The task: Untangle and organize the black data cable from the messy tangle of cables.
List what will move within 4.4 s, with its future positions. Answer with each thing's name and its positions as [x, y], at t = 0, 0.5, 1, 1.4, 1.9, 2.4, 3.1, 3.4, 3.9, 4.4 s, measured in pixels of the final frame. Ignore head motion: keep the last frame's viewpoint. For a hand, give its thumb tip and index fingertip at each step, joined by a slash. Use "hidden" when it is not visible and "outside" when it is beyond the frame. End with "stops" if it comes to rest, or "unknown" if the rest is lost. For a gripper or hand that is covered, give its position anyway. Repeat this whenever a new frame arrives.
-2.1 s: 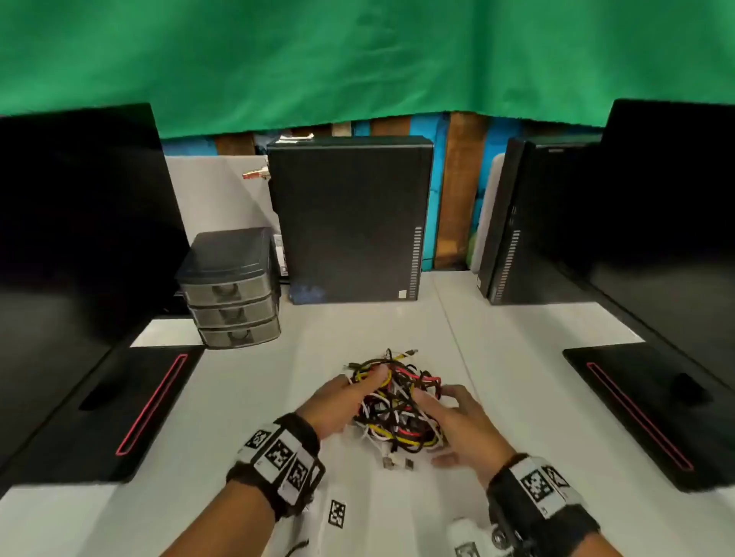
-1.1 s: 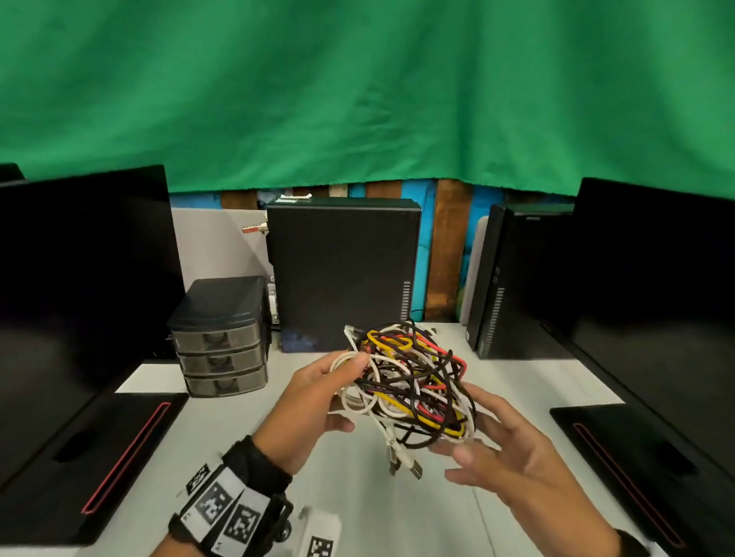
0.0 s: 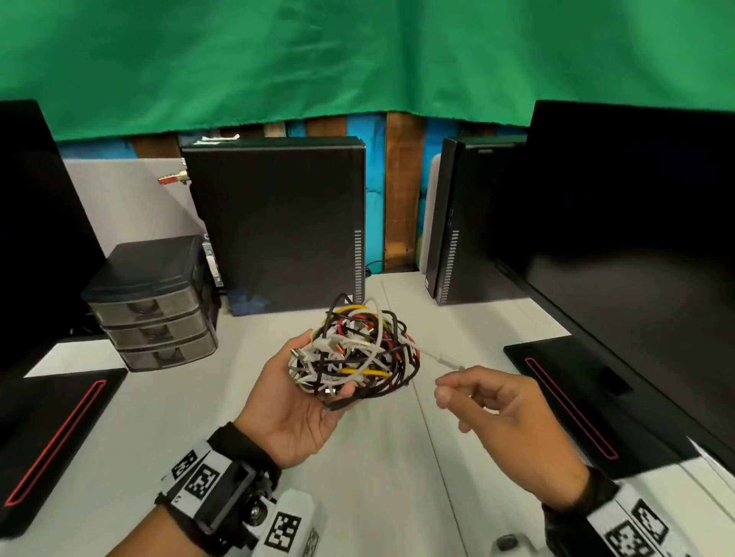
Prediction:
tangled bundle of multicolored cables: [356, 353] [382, 364] [375, 388] [363, 369] [382, 419] [363, 417] [384, 420] [387, 395] [399, 410] [303, 383]
black data cable: hidden hidden hidden hidden [451, 353] [423, 407] [438, 390] [414, 348] [423, 351] [420, 407]
left hand: [326, 331]/[373, 344] [338, 373]/[383, 351] [330, 365]/[369, 343] [320, 359]/[359, 333] [377, 405]/[385, 367] [368, 413]/[364, 362] [368, 378]/[369, 380] [391, 342]/[395, 341] [432, 408]/[401, 376] [330, 366]/[271, 352]
right hand: [438, 392]/[437, 391] [398, 440]/[387, 427] [423, 416]/[412, 429] [442, 417]/[424, 413] [462, 365]/[449, 366] [434, 404]/[424, 410] [428, 396]/[430, 374] [404, 351]/[411, 374] [401, 339]/[383, 325] [472, 422]/[467, 418]

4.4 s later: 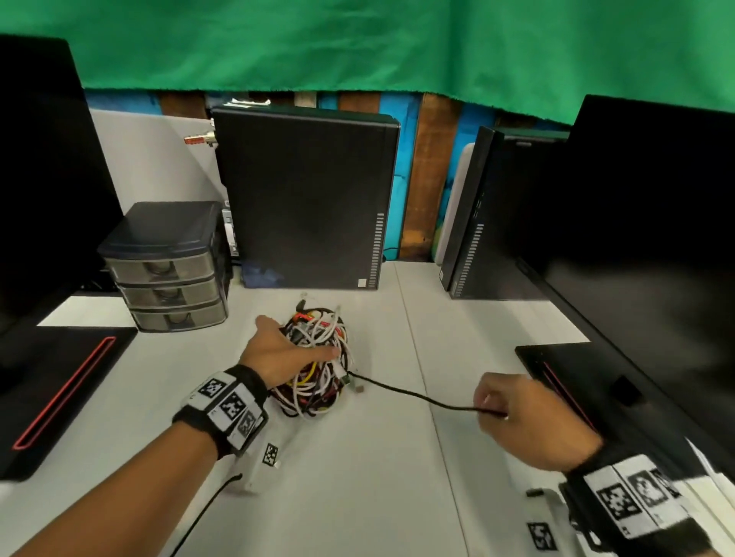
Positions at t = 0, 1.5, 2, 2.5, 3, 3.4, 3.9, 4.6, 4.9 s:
tangled bundle of multicolored cables: [310, 362] [364, 411] [301, 402] [330, 410] [365, 386] [375, 391] [404, 409] [366, 410] [378, 405]
black data cable: [427, 399] [419, 279] [365, 395] [370, 390] [410, 372] [419, 383] [466, 434] [410, 282] [415, 213]
left hand: [340, 348]/[280, 327] [364, 434]/[377, 370] [284, 428]/[279, 311] [362, 393]/[343, 375] [379, 360]/[355, 344] [401, 391]/[364, 336] [358, 365]/[370, 375] [378, 302]/[381, 307] [376, 399]/[380, 383]
right hand: [479, 419]/[475, 415] [445, 262]/[449, 265] [380, 392]/[376, 409] [375, 386]/[367, 397] [423, 376]/[414, 379] [422, 397]/[415, 398] [456, 395]/[447, 396] [414, 267]/[423, 233] [414, 194]/[426, 130]

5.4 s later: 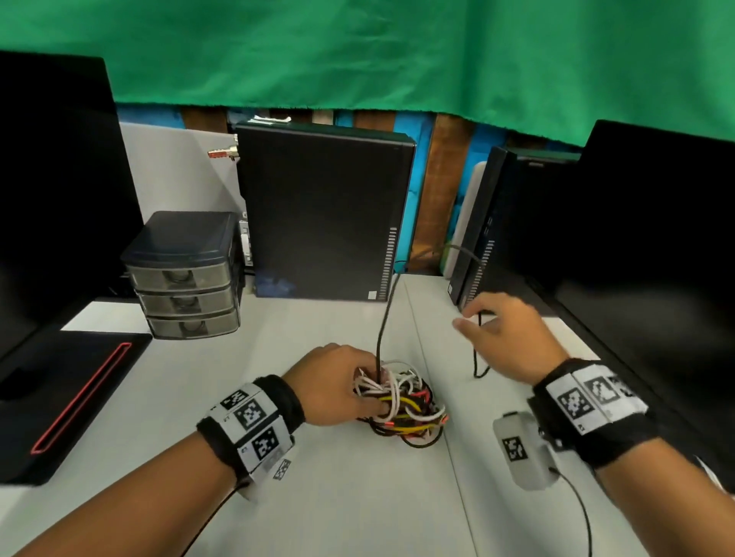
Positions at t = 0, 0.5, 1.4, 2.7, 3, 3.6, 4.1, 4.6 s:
tangled bundle of multicolored cables: [400, 404] [379, 383] [395, 406] [276, 309] [239, 293] [332, 308] [374, 354] [353, 366]
black data cable: [402, 270] [441, 363] [452, 374] [431, 378] [430, 335] [495, 344] [498, 388] [428, 330]
left hand: [389, 408]/[379, 388] [383, 352]/[361, 376] [403, 396]/[386, 390] [261, 284]/[251, 283] [211, 268]/[204, 277] [293, 304]/[314, 304] [395, 416]/[357, 307] [342, 353]/[331, 350]
right hand: [452, 318]/[461, 320] [413, 364]/[416, 357] [427, 413]/[423, 404] [538, 331]/[532, 339] [563, 329]/[559, 341] [374, 336]/[367, 342] [406, 343]/[401, 359] [444, 317]/[429, 355]

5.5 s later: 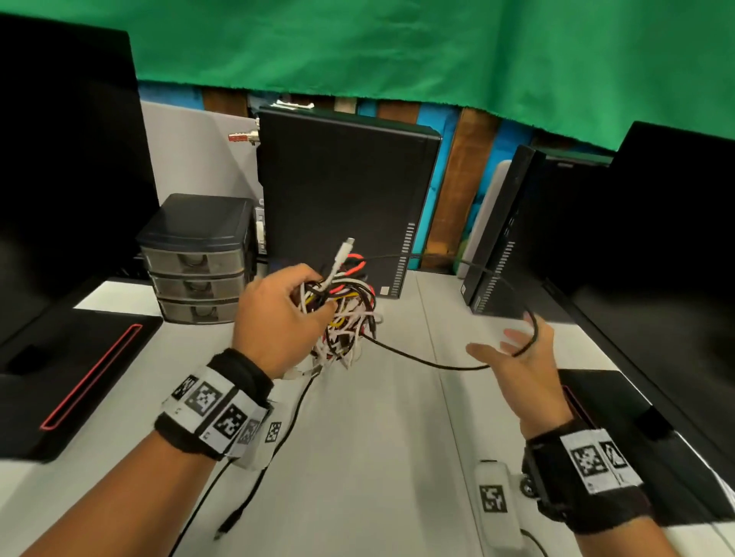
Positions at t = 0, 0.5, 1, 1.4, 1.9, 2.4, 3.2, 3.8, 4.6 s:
tangled bundle of multicolored cables: [339, 316] [370, 307] [283, 299] [335, 272] [292, 293] [338, 298] [411, 367] [392, 384] [356, 375]
black data cable: [459, 368] [398, 435] [469, 390] [369, 425] [421, 453] [411, 404] [430, 478] [424, 515] [378, 492]
left hand: [336, 299]/[331, 296] [349, 334]/[353, 313] [271, 287]/[263, 279] [323, 297]/[320, 275] [281, 279]/[270, 276] [320, 289]/[312, 273] [382, 364]/[388, 360] [349, 380]/[391, 380] [369, 371]/[334, 357]
right hand: [470, 345]/[516, 311] [398, 291]/[404, 325] [641, 253]/[608, 263] [404, 270]/[404, 267] [512, 267]/[504, 285] [391, 353]/[383, 351] [444, 329]/[426, 337] [458, 334]/[451, 340] [400, 357]/[400, 374]

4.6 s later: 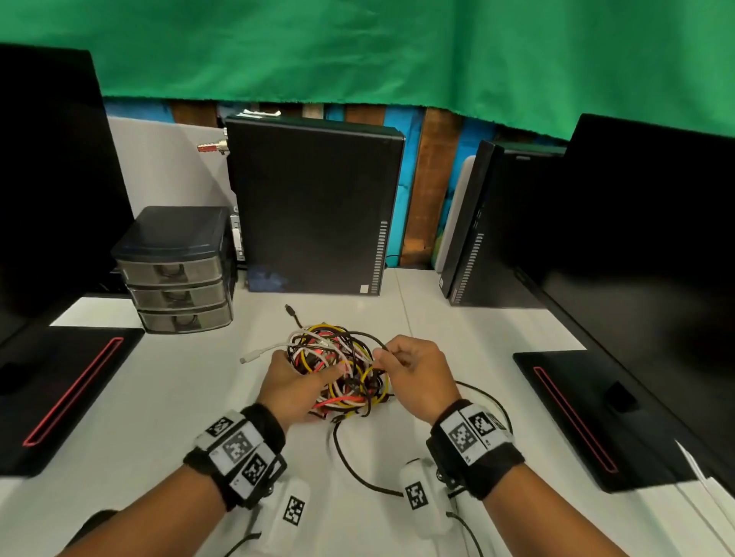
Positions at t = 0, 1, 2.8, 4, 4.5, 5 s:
tangled bundle of multicolored cables: [335, 370] [291, 307] [239, 312] [303, 301] [313, 317] [295, 324]
black data cable: [358, 477] [422, 310] [434, 366] [363, 406] [365, 407] [379, 386]
left hand: [347, 364]/[315, 355] [286, 311]/[276, 294] [233, 303]/[204, 296] [292, 303]/[268, 287] [312, 317]/[294, 293] [298, 327]/[287, 298]
right hand: [376, 349]/[378, 365] [479, 262]/[461, 283] [594, 217]/[584, 230] [355, 293]/[350, 296] [343, 319]/[350, 317] [388, 292]/[383, 304]

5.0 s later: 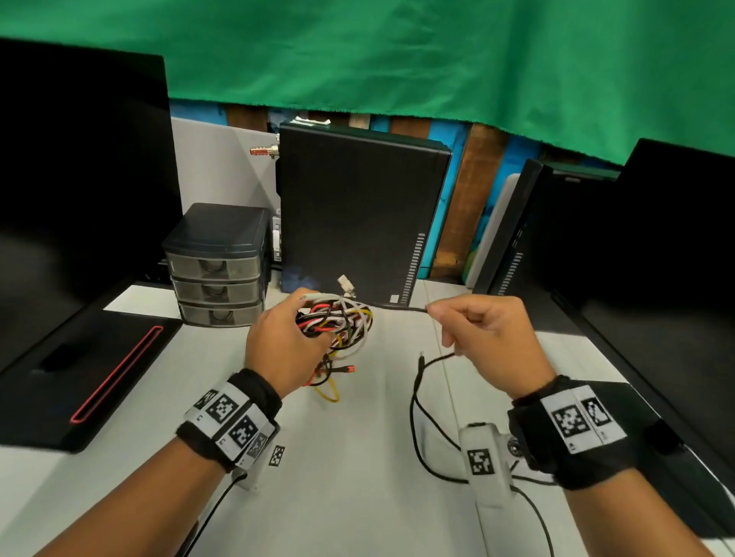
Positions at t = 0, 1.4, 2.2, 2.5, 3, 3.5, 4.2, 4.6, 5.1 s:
tangled bundle of multicolored cables: [333, 330] [356, 386] [351, 389] [356, 381] [366, 387] [359, 398] [364, 423] [359, 426] [356, 390]
black data cable: [418, 402] [410, 385] [465, 556] [454, 417] [465, 542] [473, 551] outside outside [593, 504]
left hand: [335, 333]/[327, 304] [326, 405]/[346, 360] [334, 358]/[359, 359] [347, 397]/[363, 358] [353, 362]/[355, 357] [378, 374]/[372, 321] [372, 402]/[356, 392] [370, 412]/[359, 388] [358, 376]/[339, 356]
right hand: [433, 307]/[427, 319] [421, 382]/[408, 387] [344, 389]/[354, 371] [328, 416]/[359, 362] [402, 361]/[408, 353] [389, 361]/[404, 385] [377, 412]/[393, 401] [379, 426]/[386, 421] [391, 381]/[404, 374]

